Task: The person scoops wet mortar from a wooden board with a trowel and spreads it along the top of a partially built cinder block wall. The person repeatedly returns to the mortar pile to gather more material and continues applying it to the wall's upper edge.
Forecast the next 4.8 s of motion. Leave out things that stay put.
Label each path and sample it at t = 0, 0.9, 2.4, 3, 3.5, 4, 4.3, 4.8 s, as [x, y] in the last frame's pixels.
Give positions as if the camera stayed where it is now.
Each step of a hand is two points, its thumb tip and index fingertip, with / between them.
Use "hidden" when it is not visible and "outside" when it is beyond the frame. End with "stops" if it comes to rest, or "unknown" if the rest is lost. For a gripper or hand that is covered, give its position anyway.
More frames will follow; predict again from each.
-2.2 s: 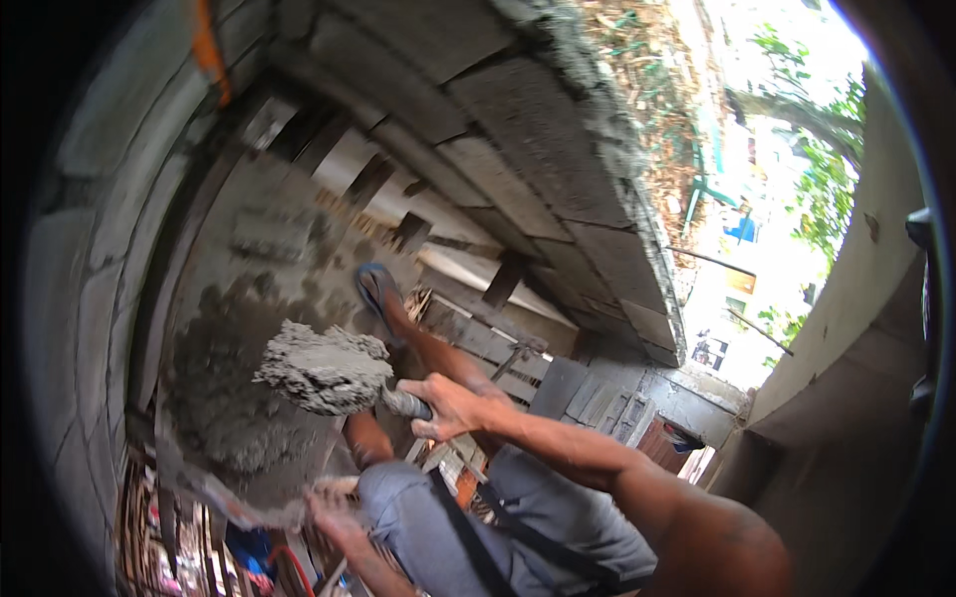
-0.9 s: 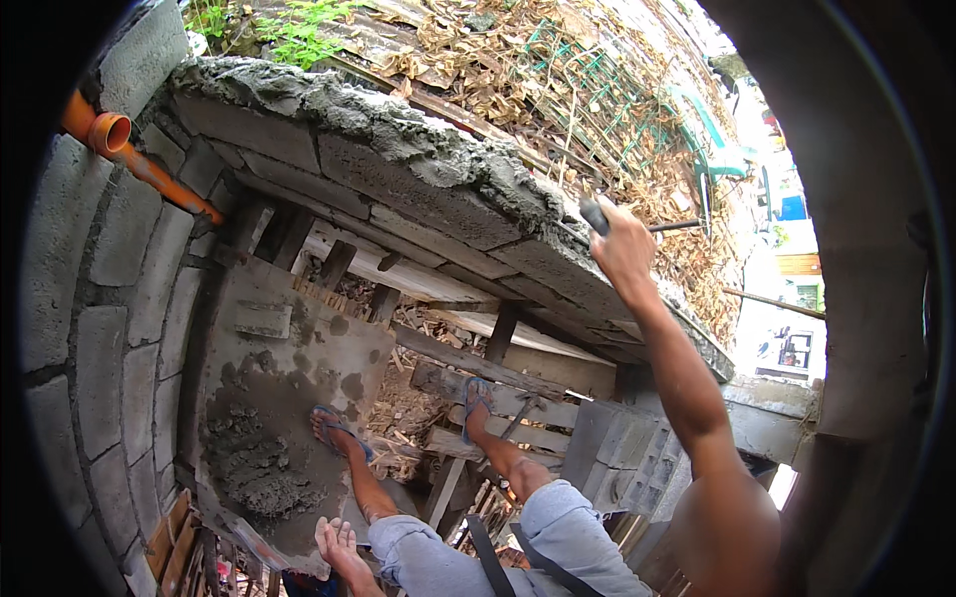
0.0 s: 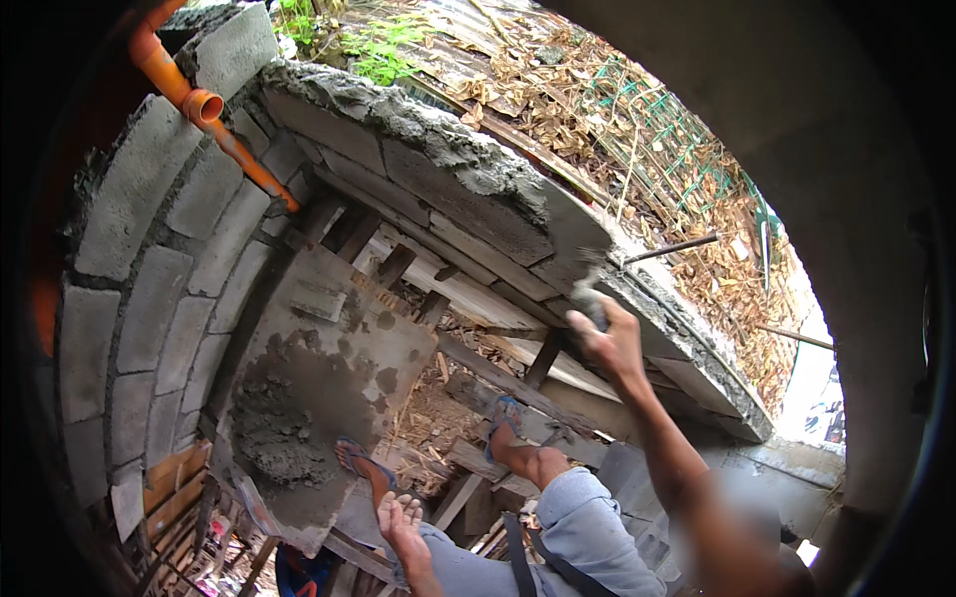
pointed steel trowel with dark handle: [580, 257] [573, 272] [593, 232] [537, 131] [495, 165] [475, 187] [497, 150] [475, 161]
left hand: [390, 503]/[389, 494] [381, 502]/[382, 493] [403, 510]/[405, 500] [415, 509]/[415, 500] [414, 520]/[415, 513] [411, 519]/[412, 512] [410, 520]/[412, 513] [420, 515]/[421, 507]
right hand: [571, 313]/[579, 294] [570, 314]/[580, 303] [615, 241]/[639, 281] [562, 198]/[570, 181] [551, 199]/[555, 185] [521, 203]/[532, 193] [526, 200]/[548, 185] [524, 191]/[539, 191]

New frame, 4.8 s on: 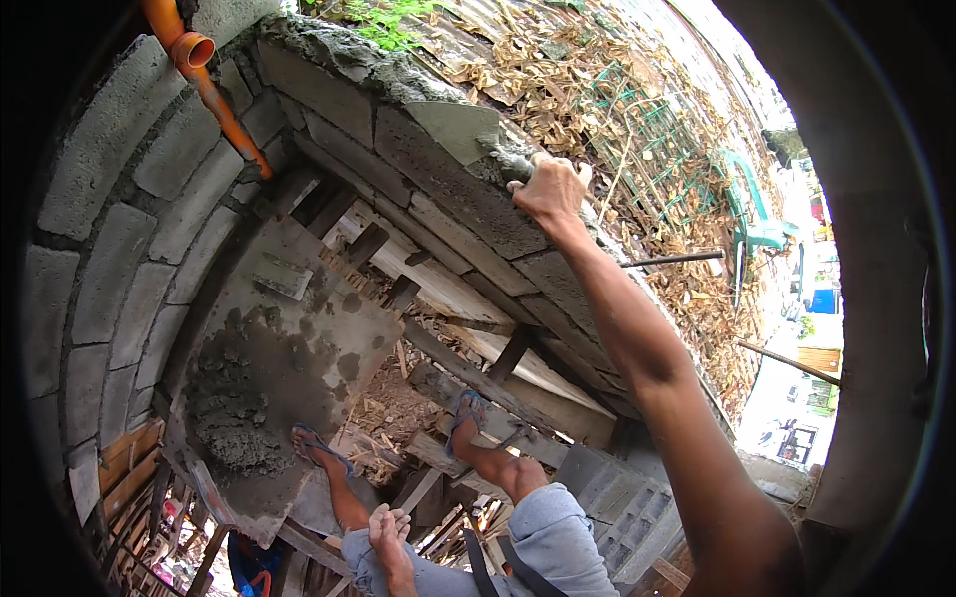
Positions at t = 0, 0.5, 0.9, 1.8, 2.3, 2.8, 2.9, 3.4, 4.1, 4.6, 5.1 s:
pointed steel trowel with dark handle: [475, 142] [529, 128] [480, 164] [481, 183] [497, 99] [583, 180] [594, 191] [606, 237] [274, 418] [313, 389] [289, 398]
left hand: [384, 515]/[384, 506] [378, 517]/[380, 509] [383, 518]/[383, 509] [384, 517]/[384, 509] [384, 516]/[385, 507] [381, 517]/[382, 508] [379, 516]/[380, 506] [373, 513]/[373, 503] [302, 473]/[308, 468] [288, 517]/[290, 510] [271, 482]/[278, 478]
right hand: [522, 180]/[538, 183] [567, 185]/[578, 176] [546, 196]/[550, 189] [551, 195]/[557, 189] [535, 155]/[555, 151] [623, 226]/[621, 215] [632, 243]/[630, 224] [628, 316]/[635, 282] [288, 425]/[299, 419] [335, 415]/[341, 406] [304, 406]/[314, 399]

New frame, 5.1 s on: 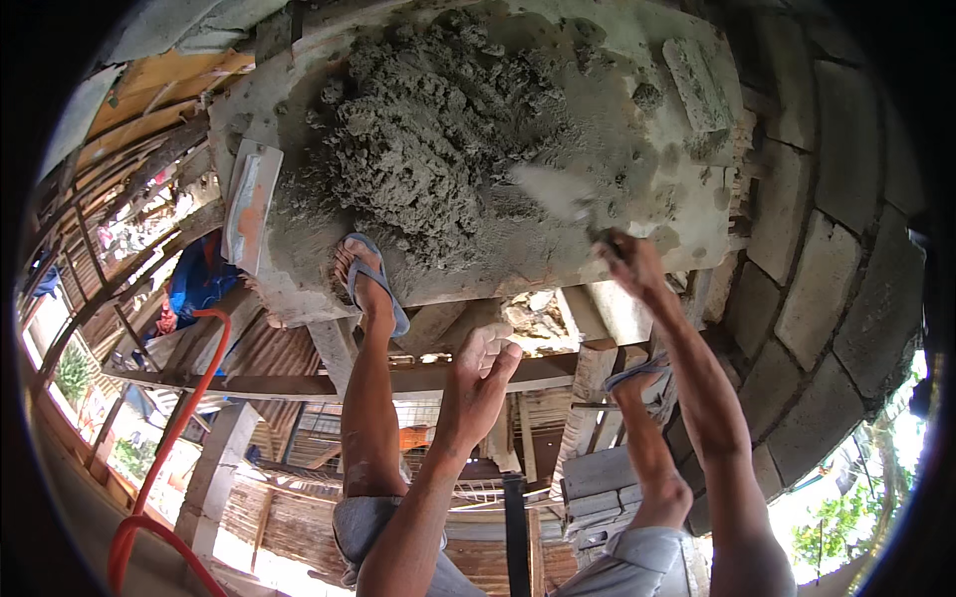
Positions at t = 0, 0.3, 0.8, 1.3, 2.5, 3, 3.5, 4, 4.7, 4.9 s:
pointed steel trowel with dark handle: [568, 200] [593, 204] [630, 173] [460, 198] [485, 311] [467, 225] [457, 207] [503, 170] [562, 256] [540, 239]
left hand: [516, 348]/[508, 332] [504, 350]/[505, 341] [503, 354]/[506, 343] [440, 342]/[449, 330] [387, 331]/[392, 310] [370, 325]/[374, 306] [405, 336]/[407, 319] [413, 336]/[425, 319] [438, 338]/[445, 325] [439, 339]/[447, 327]
right hand: [598, 240]/[604, 239] [599, 244]/[608, 247] [613, 214]/[626, 217] [457, 267]/[468, 267] [466, 338]/[482, 324] [471, 278]/[488, 251] [465, 255]/[493, 262] [526, 216]/[555, 237] [568, 281]/[574, 288] [565, 271]/[584, 283]

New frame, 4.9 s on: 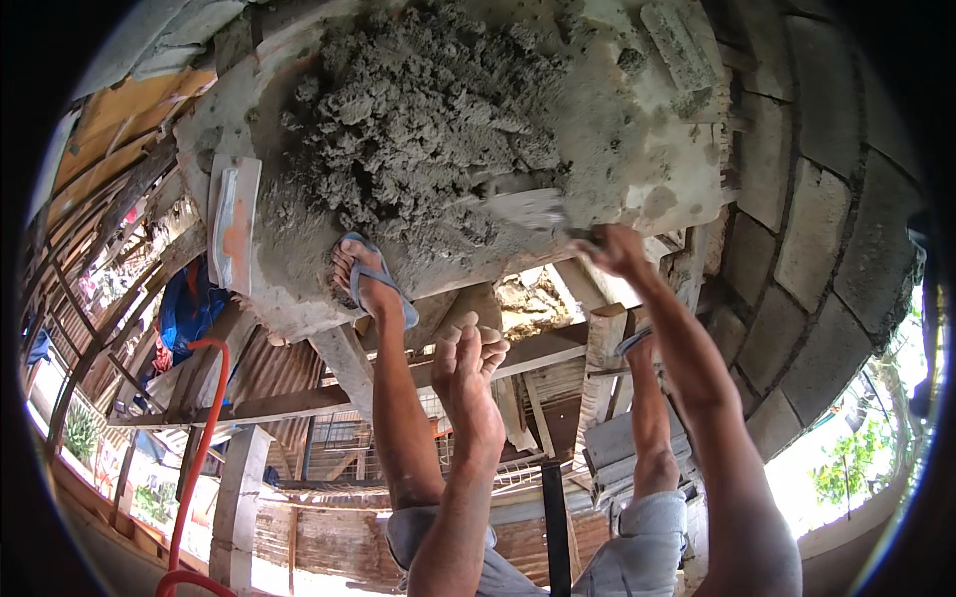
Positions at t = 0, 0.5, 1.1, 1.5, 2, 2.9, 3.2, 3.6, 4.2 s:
pointed steel trowel with dark handle: [541, 213] [578, 223] [532, 231] [545, 191] [533, 198] [515, 187] [538, 198] [535, 153] [528, 168]
right hand: [572, 242]/[590, 252] [588, 252]/[609, 274] [550, 258]/[568, 286] [563, 224]/[581, 267] [557, 217]/[561, 258] [538, 229]/[550, 264] [545, 233]/[561, 256] [556, 191]/[572, 244] [540, 192]/[552, 240]

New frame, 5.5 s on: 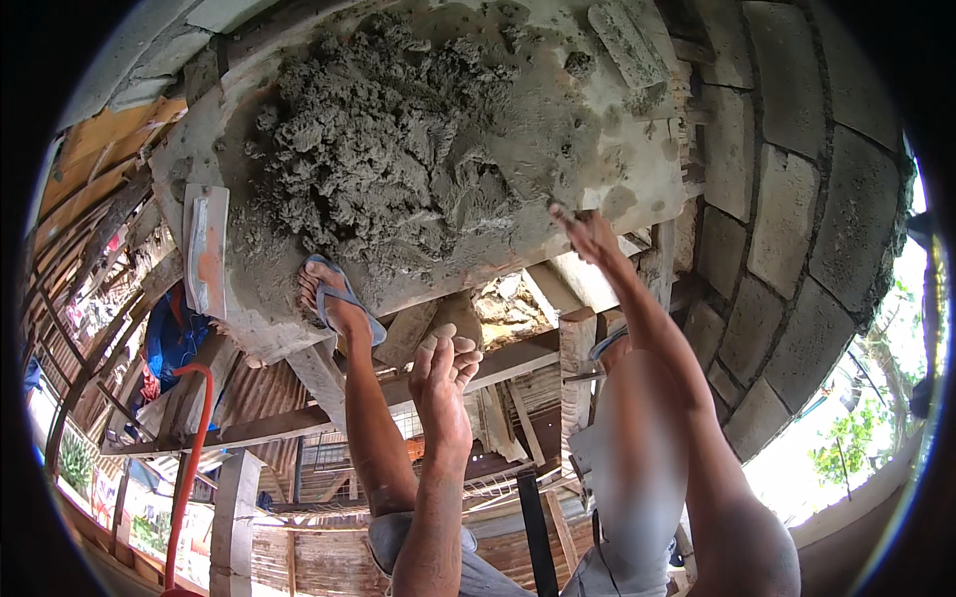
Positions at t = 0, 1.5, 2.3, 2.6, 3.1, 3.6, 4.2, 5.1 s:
pointed steel trowel with dark handle: [536, 179] [590, 197] [532, 161] [547, 235] [486, 240] [498, 250] [416, 206] [801, 391]
left hand: [439, 338]/[451, 328] [447, 336]/[458, 326] [453, 337]/[463, 328] [447, 335]/[459, 324] [400, 344]/[427, 327] [391, 346]/[425, 330] [383, 334]/[415, 317] [508, 347]/[499, 342]
right hand: [556, 222]/[575, 242] [572, 241]/[595, 248] [532, 210]/[548, 212] [534, 287]/[551, 282] [466, 296]/[480, 283] [459, 305]/[475, 292] [408, 276]/[414, 274] [782, 437]/[780, 420]

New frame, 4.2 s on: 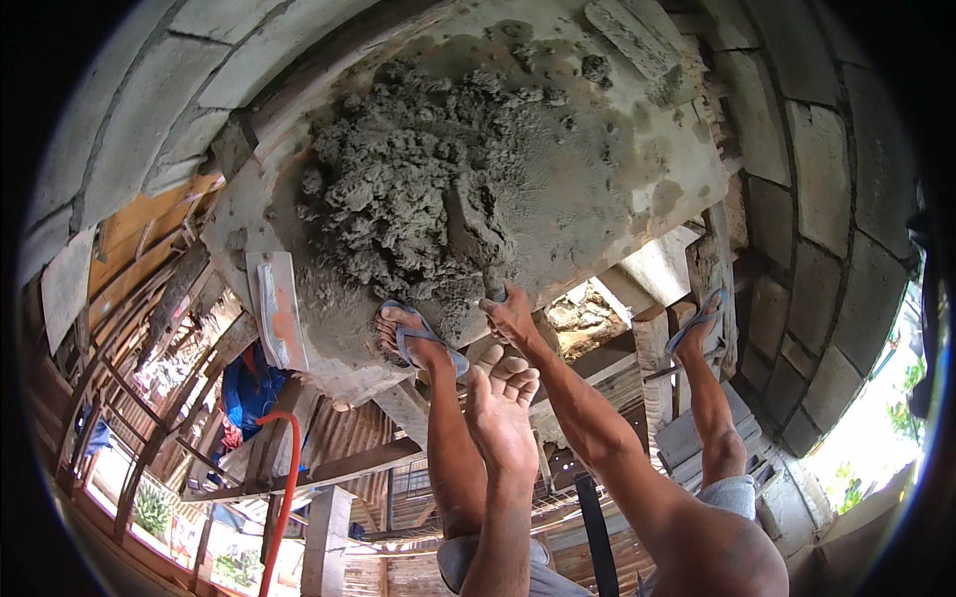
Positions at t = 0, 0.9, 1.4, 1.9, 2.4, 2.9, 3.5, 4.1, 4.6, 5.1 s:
pointed steel trowel with dark handle: [475, 239] [867, 352] [908, 313] [911, 314] [899, 345] [918, 354] [908, 351] [900, 311] [895, 334] [756, 247]
left hand: [469, 370]/[496, 349] [586, 359]/[577, 355] [665, 386]/[658, 385] [710, 361]/[698, 356] [693, 385]/[682, 381] [683, 383]/[672, 380] [670, 381]/[658, 373] [678, 393]/[667, 385] [665, 418]/[652, 409] [616, 392]/[598, 378]
right hand: [481, 306]/[486, 303] [855, 405]/[852, 387] [912, 352]/[903, 345] [914, 345]/[913, 344] [897, 375]/[899, 378] [913, 392]/[906, 386] [899, 374]/[889, 378] [882, 350]/[888, 338] [881, 368]/[881, 358] [762, 301]/[767, 278]

